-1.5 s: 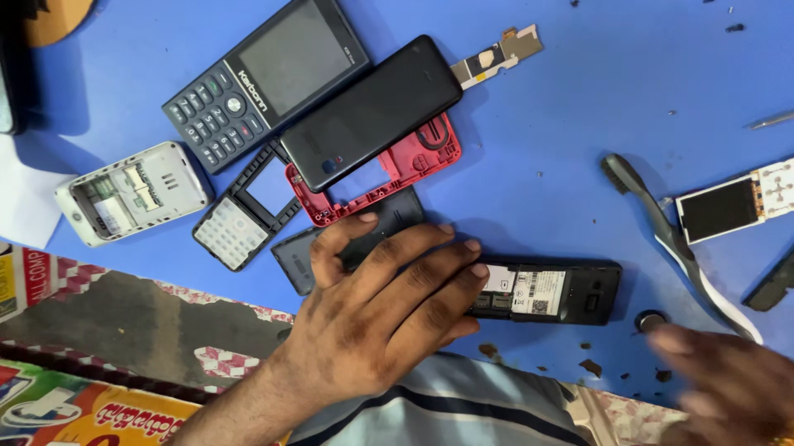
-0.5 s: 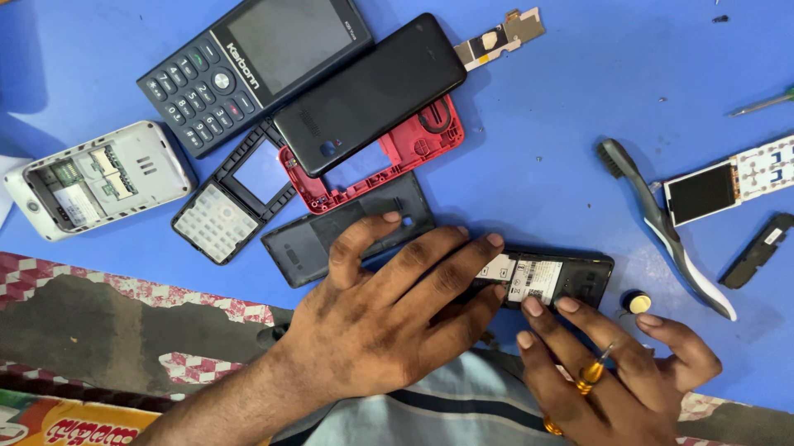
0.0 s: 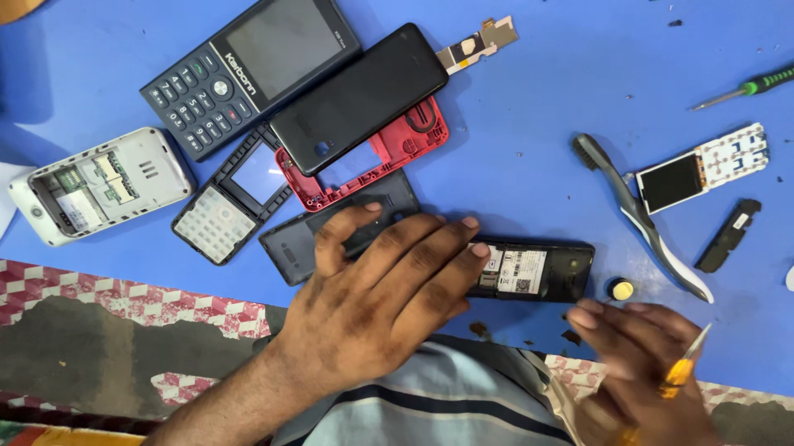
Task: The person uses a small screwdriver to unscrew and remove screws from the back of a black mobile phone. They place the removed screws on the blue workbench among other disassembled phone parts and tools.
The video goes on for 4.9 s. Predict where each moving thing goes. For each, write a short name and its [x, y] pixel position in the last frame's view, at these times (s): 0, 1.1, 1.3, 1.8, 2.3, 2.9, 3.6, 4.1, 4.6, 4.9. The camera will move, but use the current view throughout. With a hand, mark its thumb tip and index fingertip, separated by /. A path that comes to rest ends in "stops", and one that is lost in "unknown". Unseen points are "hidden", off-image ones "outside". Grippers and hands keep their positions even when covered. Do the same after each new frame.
orange precision screwdriver: [674, 378] outside outside [679, 306] [651, 322] [723, 343] [695, 356] [770, 357] [649, 370] [593, 379]
left hand: [470, 306]/[473, 255] [627, 240]/[702, 185] [711, 117]/[733, 104] outside [749, 23]/[734, 33] [759, 36]/[743, 43] [759, 47]/[775, 35] [700, 191]/[749, 171] [486, 370]/[495, 363] [432, 354]/[445, 346]
right hand: [589, 366]/[589, 327] outside/[787, 306] outside/[761, 315] [682, 331]/[690, 297] [648, 342]/[670, 313] [714, 351]/[720, 308] [714, 323]/[666, 319] [763, 357]/[751, 335] [638, 403]/[653, 371] [592, 395]/[586, 371]

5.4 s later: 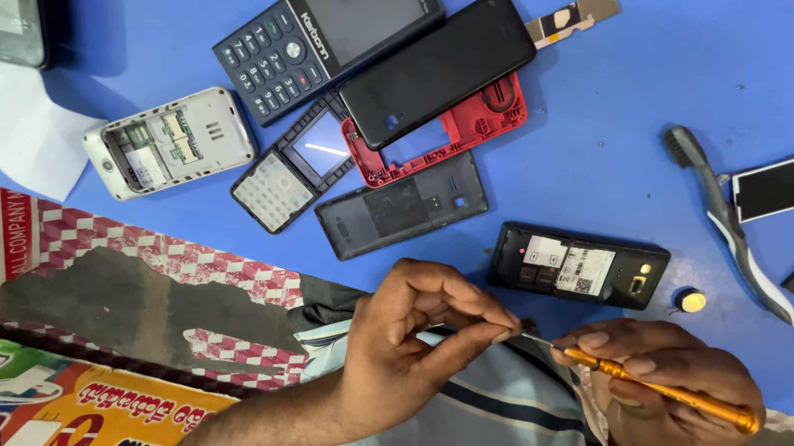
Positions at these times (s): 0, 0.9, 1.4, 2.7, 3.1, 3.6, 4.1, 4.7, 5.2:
orange precision screwdriver: [645, 383] [634, 394] [645, 411] [643, 381] [626, 373] [602, 372] [581, 378] [582, 362] [503, 361]
black phone with open back: [578, 266] [578, 266] [578, 266] [585, 269] [583, 261] [585, 270] [584, 277] [581, 282] [587, 275]
left hand: [493, 329]/[464, 292] [496, 337]/[458, 310] [510, 357]/[472, 348] [506, 328]/[528, 302] [492, 324]/[500, 295] [477, 302]/[483, 260] [481, 295]/[475, 249] [472, 289]/[471, 251] [478, 284]/[476, 250]
right hand: [631, 384]/[641, 363] [607, 391]/[616, 367] [615, 407]/[630, 387] [619, 357]/[688, 369] [610, 349]/[676, 390] [585, 354]/[640, 385] [558, 347]/[585, 344] [578, 343]/[609, 363] [509, 325]/[520, 316]

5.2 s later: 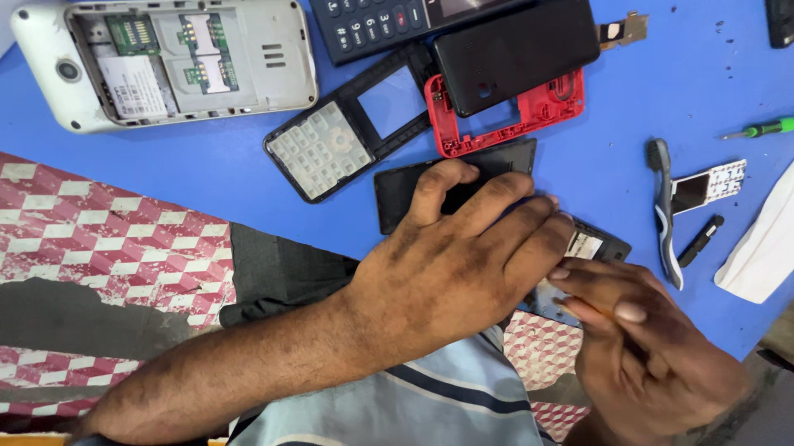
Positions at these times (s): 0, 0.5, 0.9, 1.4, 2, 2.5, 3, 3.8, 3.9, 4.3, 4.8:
orange precision screwdriver: [593, 311] [611, 304] [614, 301] [613, 305] [619, 298] [580, 311] [575, 309] [760, 367] outside [758, 332] [727, 329]
black phone with open back: [581, 245] [590, 247] [588, 243] [592, 244] [566, 292] [594, 252] [594, 238] [601, 244] [612, 247] [640, 253] [652, 256]
left hand: [544, 250]/[552, 218] [541, 250]/[557, 217] [544, 252]/[566, 209] [552, 250]/[572, 204] [555, 247]/[585, 201] [553, 245]/[579, 201] [551, 228]/[549, 204] [548, 243]/[578, 208] [551, 251]/[590, 215] [565, 276]/[594, 255] [588, 282]/[606, 261]
right hand: [578, 282]/[634, 269] [581, 301]/[644, 295] [575, 300]/[644, 279] [583, 294]/[651, 275] [593, 287]/[672, 286] [578, 296]/[598, 310] [595, 293]/[601, 299] [719, 330]/outside [764, 345]/outside [752, 341]/[738, 331] [760, 323]/[712, 309]

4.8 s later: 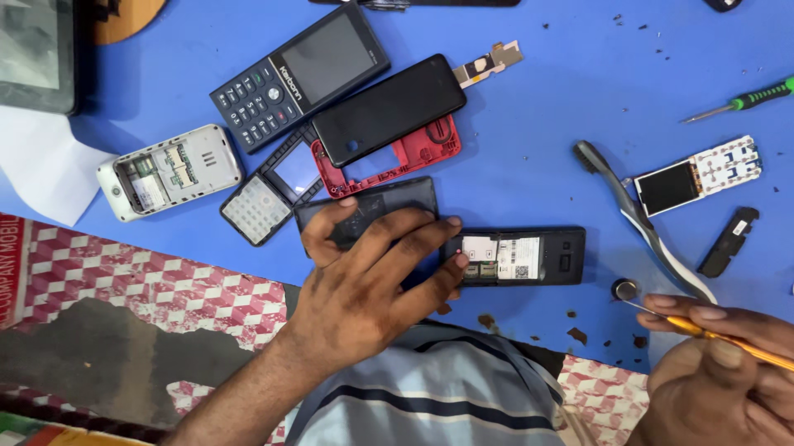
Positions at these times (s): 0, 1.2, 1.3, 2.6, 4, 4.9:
orange precision screwdriver: [713, 337] [745, 32] [732, 31] [708, 297] [599, 393] [591, 383]
black phone with open back: [514, 256] [498, 251] [496, 251] [502, 242] stops
left hand: [458, 290]/[457, 268] [445, 273]/[441, 237] [445, 273]/[441, 235] [455, 312]/[471, 255] [471, 319]/[495, 324] [488, 316]/[511, 324]
right hand: [739, 323]/[702, 314] [704, 43]/outside [699, 35]/outside [745, 304]/[718, 277] [662, 345]/[644, 325] [640, 360]/[646, 324]

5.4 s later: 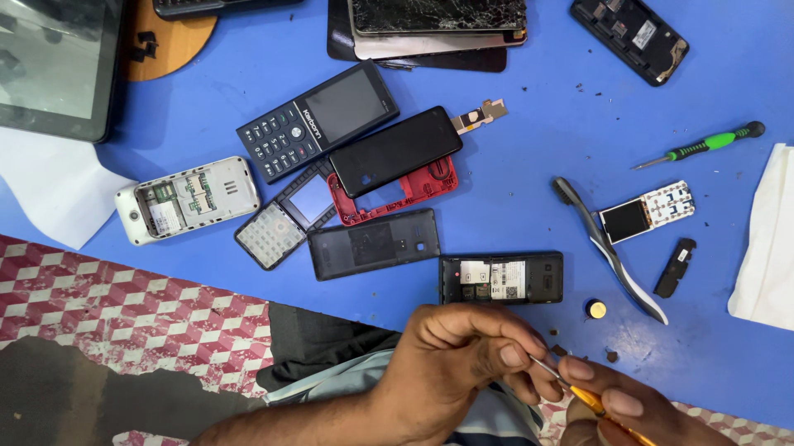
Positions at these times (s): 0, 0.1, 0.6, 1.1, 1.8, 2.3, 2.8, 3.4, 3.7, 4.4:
orange precision screwdriver: [597, 405] [598, 403] [590, 405] [567, 415] [593, 366] [565, 296] [533, 298] [508, 290] [511, 291] [501, 294]
black phone with open back: [501, 279] [501, 279] [501, 279] [501, 279] [501, 279] [501, 279] [489, 290] stops
left hand: [518, 348]/[538, 354] [515, 350]/[537, 357] [510, 346]/[528, 350] [500, 362]/[513, 362] [497, 343]/[501, 328] [459, 308]/[455, 263] [416, 316]/[404, 311] stops
right hand: [620, 383]/[602, 347] [619, 387]/[592, 359] [610, 409]/[581, 381] [565, 409]/[559, 368] [567, 357]/[557, 322] [546, 302]/[583, 281] [518, 290]/[533, 276] [509, 284]/[528, 259] [512, 287]/[533, 263] [503, 284]/[519, 257]

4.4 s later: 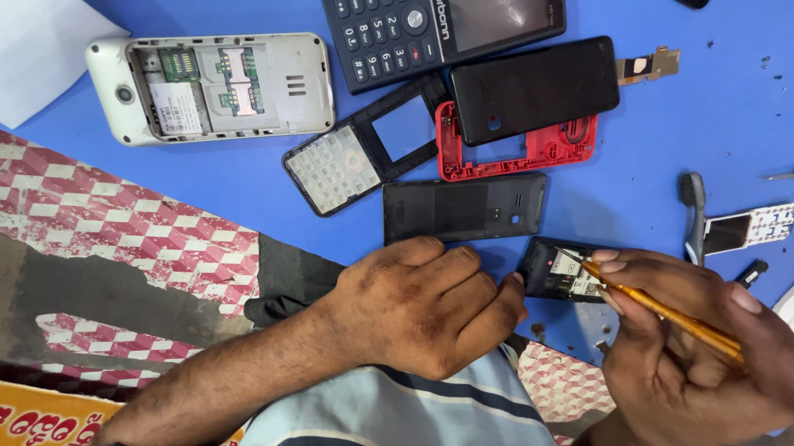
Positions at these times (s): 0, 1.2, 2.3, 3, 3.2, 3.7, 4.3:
orange precision screwdriver: [651, 305] [635, 295] [660, 280] [665, 276] [669, 285] [663, 294] [653, 299]
left hand: [515, 296]/[492, 290] [507, 288]/[484, 285] [526, 264]/[513, 234] [532, 290]/[521, 239] [533, 295]/[519, 241] [529, 300]/[509, 236] [523, 291]/[506, 243]
right hand: [636, 283]/[745, 284] [621, 278]/[725, 282] [631, 269]/[745, 258] [638, 269]/[738, 251] [647, 277]/[655, 277] [635, 279]/[651, 273] [627, 285]/[664, 281]

